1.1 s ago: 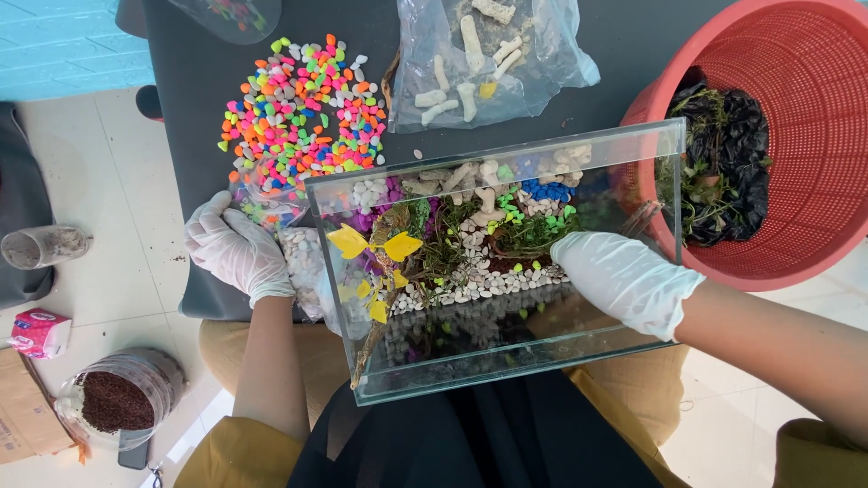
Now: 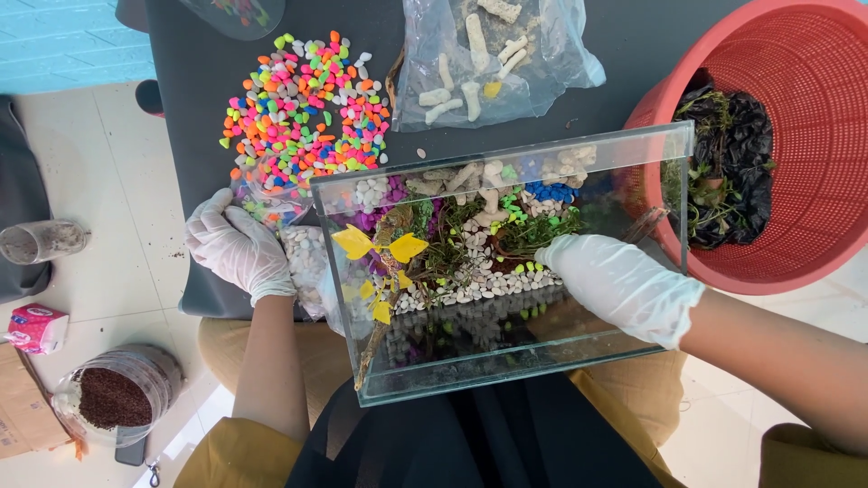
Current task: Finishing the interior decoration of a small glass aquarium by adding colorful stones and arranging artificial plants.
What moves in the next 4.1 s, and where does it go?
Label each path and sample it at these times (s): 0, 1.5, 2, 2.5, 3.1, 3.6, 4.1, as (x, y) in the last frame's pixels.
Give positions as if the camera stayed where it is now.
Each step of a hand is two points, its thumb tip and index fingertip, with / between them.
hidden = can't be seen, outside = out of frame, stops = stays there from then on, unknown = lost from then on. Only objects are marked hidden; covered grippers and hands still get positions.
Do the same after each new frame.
left hand: (228, 214)/(231, 200) (293, 337)/(261, 260) (240, 329)/(235, 264) (259, 309)/(197, 290) (290, 294)/(247, 268) (225, 252)/(196, 239) (234, 252)/(207, 238)
right hand: (577, 274)/(559, 250) (769, 223)/(749, 203) (725, 231)/(700, 208) (700, 242)/(696, 199) (724, 279)/(772, 244) (595, 149)/(541, 79) (318, 90)/(316, 87)

